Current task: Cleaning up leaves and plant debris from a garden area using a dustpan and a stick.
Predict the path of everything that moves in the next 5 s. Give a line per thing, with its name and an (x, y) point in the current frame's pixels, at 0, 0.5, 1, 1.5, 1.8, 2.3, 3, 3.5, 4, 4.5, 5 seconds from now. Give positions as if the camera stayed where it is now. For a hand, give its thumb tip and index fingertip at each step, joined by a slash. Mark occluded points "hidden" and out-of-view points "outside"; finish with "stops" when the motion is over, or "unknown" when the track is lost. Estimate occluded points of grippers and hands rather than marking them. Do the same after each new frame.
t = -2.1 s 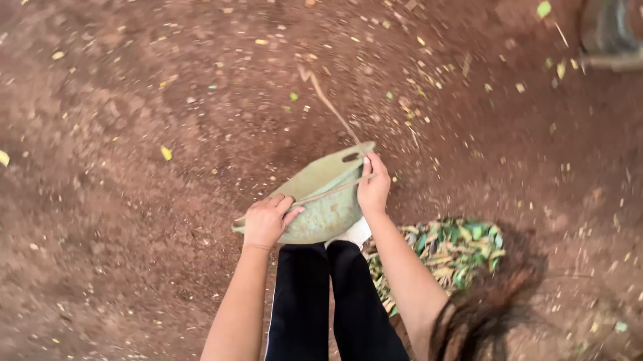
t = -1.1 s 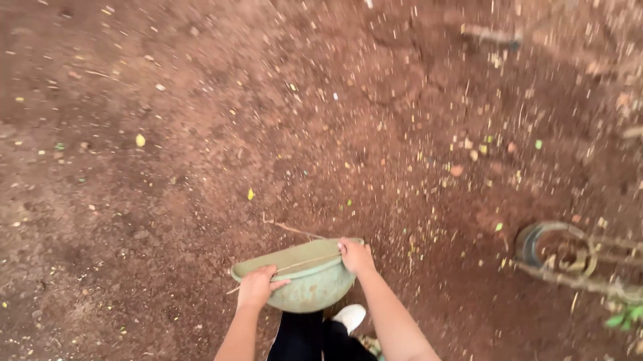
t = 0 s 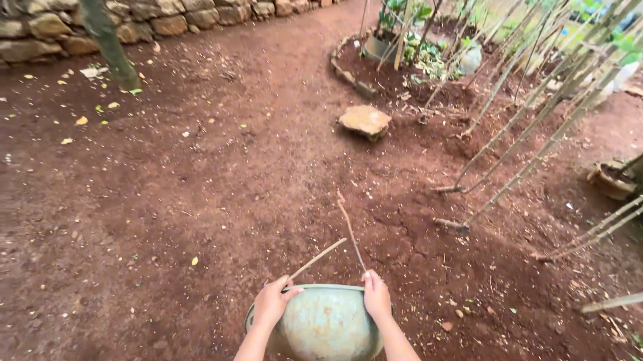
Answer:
pale green plastic dustpan: (321, 321) (324, 317) (330, 290) (329, 220) (324, 189) (280, 164) (238, 143) (237, 131) (253, 103) (274, 84) (279, 72)
crooked reddish-brown stick: (351, 231) (358, 228) (346, 201) (332, 153) (319, 129) (279, 110) (247, 89) (247, 82) (259, 65) (291, 50) (304, 45)
slightly curved tan stick: (311, 262) (310, 263) (312, 245) (315, 190) (305, 168) (266, 138) (228, 121) (229, 109) (245, 85) (271, 68) (280, 56)
left hand: (302, 290)/(287, 288) (298, 283)/(286, 278) (298, 259)/(292, 260) (308, 196)/(304, 202) (307, 171)/(299, 175) (270, 147)/(257, 150) (235, 126)/(221, 131) (235, 113)/(222, 119) (252, 86)/(239, 93) (274, 70)/(266, 74) (281, 59)/(274, 60)
right hand: (367, 273)/(364, 280) (367, 269)/(365, 275) (354, 240)/(353, 245) (343, 181)/(343, 187) (331, 154)/(332, 161) (290, 133)/(291, 138) (257, 112)/(259, 118) (255, 102)/(256, 107) (267, 81)/(269, 86) (293, 68)/(293, 73) (303, 59)/(303, 64)

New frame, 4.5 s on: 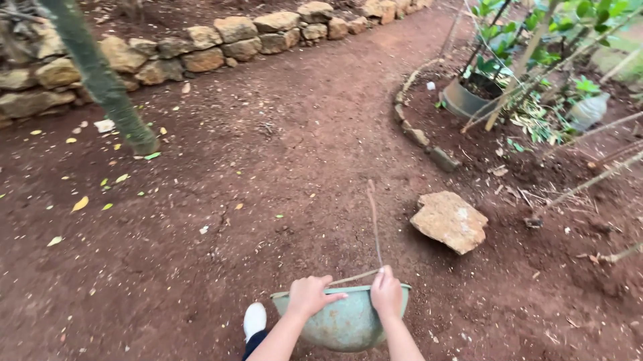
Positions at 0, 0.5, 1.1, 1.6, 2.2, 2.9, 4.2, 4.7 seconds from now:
pale green plastic dustpan: (344, 317) (352, 263) (314, 193) (301, 180) (304, 157) (342, 102) (339, 81) (335, 64)
crooked reddish-brown stick: (376, 224) (397, 198) (370, 151) (348, 137) (350, 109) (367, 62) (361, 50) (360, 34)
slightly curved tan stick: (340, 281) (355, 229) (326, 158) (308, 140) (305, 120) (335, 82) (331, 64) (330, 48)
left hand: (348, 299)/(328, 286) (357, 244)/(342, 233) (323, 173)/(308, 163) (300, 156)/(291, 147) (301, 135)/(289, 129) (339, 84)/(325, 90) (334, 66)/(323, 69) (331, 51)/(321, 53)
right hand: (380, 269)/(379, 274) (395, 233)/(395, 238) (366, 181)/(366, 187) (348, 162)/(350, 170) (347, 134)/(347, 142) (373, 80)/(373, 87) (366, 66)/(367, 72) (362, 49)/(363, 55)

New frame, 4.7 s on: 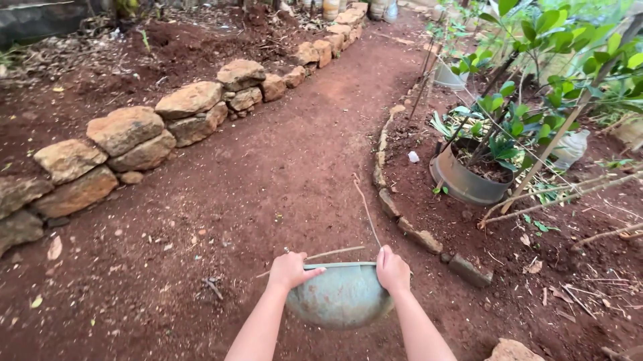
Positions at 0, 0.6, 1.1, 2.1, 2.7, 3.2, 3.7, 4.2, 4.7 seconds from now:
pale green plastic dustpan: (340, 295) (329, 277) (321, 242) (339, 159) (323, 139) (305, 107) (296, 100) (310, 100) (327, 76)
crooked reddish-brown stick: (367, 213) (360, 203) (345, 176) (346, 108) (337, 105) (323, 79) (318, 75) (331, 78) (337, 53)
slightly curved tan stick: (318, 256) (310, 240) (303, 213) (319, 139) (308, 116) (292, 84) (289, 80) (303, 80) (316, 61)
left hand: (325, 273)/(300, 265) (318, 257)/(295, 251) (312, 226)/(290, 223) (330, 143)/(311, 150) (317, 117)/(300, 125) (299, 86)/(284, 93) (293, 82)/(281, 88) (307, 81)/(297, 88) (322, 61)/(310, 69)
right hand: (381, 249)/(383, 255) (370, 239)/(372, 245) (356, 208)/(359, 212) (360, 130)/(362, 134) (348, 117)/(349, 123) (331, 90)/(332, 97) (323, 85)/(325, 93) (337, 86)/(337, 94) (345, 61)/(346, 67)

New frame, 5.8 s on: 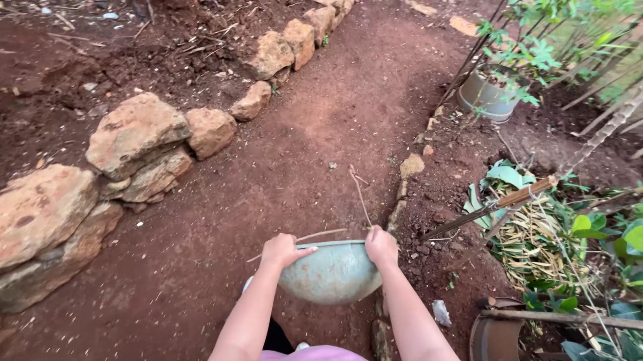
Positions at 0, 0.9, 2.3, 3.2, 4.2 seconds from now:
pale green plastic dustpan: (328, 272) (331, 212) (353, 144) (398, 136) (410, 78)
crooked reddish-brown stick: (361, 197) (396, 178) (393, 107) (436, 107) (461, 66)
slightly curved tan stick: (304, 238) (330, 173) (346, 110) (391, 101) (416, 52)
left hand: (317, 252)/(293, 250) (330, 187)/(315, 178) (352, 121)/(333, 118) (401, 111)/(378, 113) (416, 58)/(403, 58)
right hand: (372, 228)/(372, 233) (387, 206)/(386, 214) (395, 126)/(394, 133) (437, 124)/(435, 131) (453, 79)/(450, 88)

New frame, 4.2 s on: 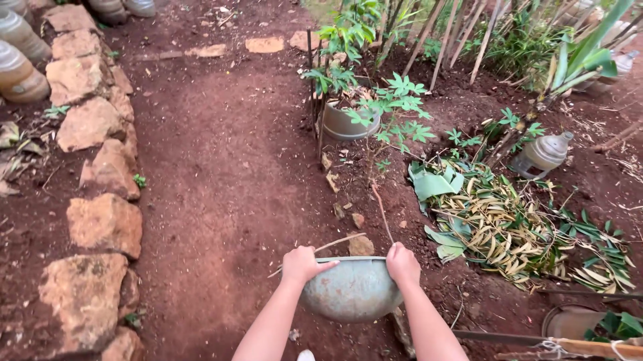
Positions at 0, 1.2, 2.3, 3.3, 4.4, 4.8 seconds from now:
pale green plastic dustpan: (350, 289) (324, 207) (340, 182) (363, 198) (417, 239) (394, 233)
crooked reddish-brown stick: (383, 213) (343, 142) (362, 127) (425, 174) (484, 213) (448, 204)
slightly curved tan stick: (325, 246) (303, 168) (319, 139) (371, 150) (424, 193) (406, 193)
left hand: (339, 266)/(311, 259) (317, 176)/(293, 183) (329, 145)/(308, 151) (368, 159)/(357, 153) (424, 203)/(409, 194) (402, 200)/(393, 194)
right hand: (395, 244)/(395, 250) (355, 159)/(356, 165) (369, 141)/(370, 148) (411, 189)/(409, 200) (475, 231)/(471, 241) (444, 222)/(442, 230)

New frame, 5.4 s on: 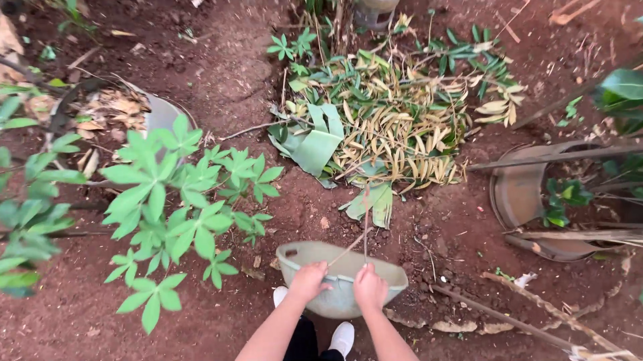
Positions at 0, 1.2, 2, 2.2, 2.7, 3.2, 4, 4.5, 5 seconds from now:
pale green plastic dustpan: (340, 280) (301, 244) stops
crooked reddish-brown stick: (366, 227) (347, 263) (358, 239) (365, 233) (367, 225) (374, 188) (363, 198) (366, 190) (355, 196)
slightly curved tan stick: (343, 254) (306, 252) (305, 239) (311, 233) (335, 217) (345, 200) (351, 201) (336, 194) (345, 192)
left hand: (333, 290)/(325, 273) (294, 264)/(294, 262) (296, 254)/(293, 253) (303, 249)/(299, 248) (327, 230)/(326, 230) (342, 212)/(340, 212) (348, 211)/(346, 210) (334, 205)/(332, 204) (341, 203)/(341, 202)
right hand: (364, 267)/(366, 272) (356, 290)/(354, 297) (362, 262)/(364, 262) (369, 254)/(370, 255) (376, 241)/(374, 243) (379, 201)/(379, 203) (372, 215)/(370, 215) (369, 202)/(367, 205) (361, 209)/(357, 211)

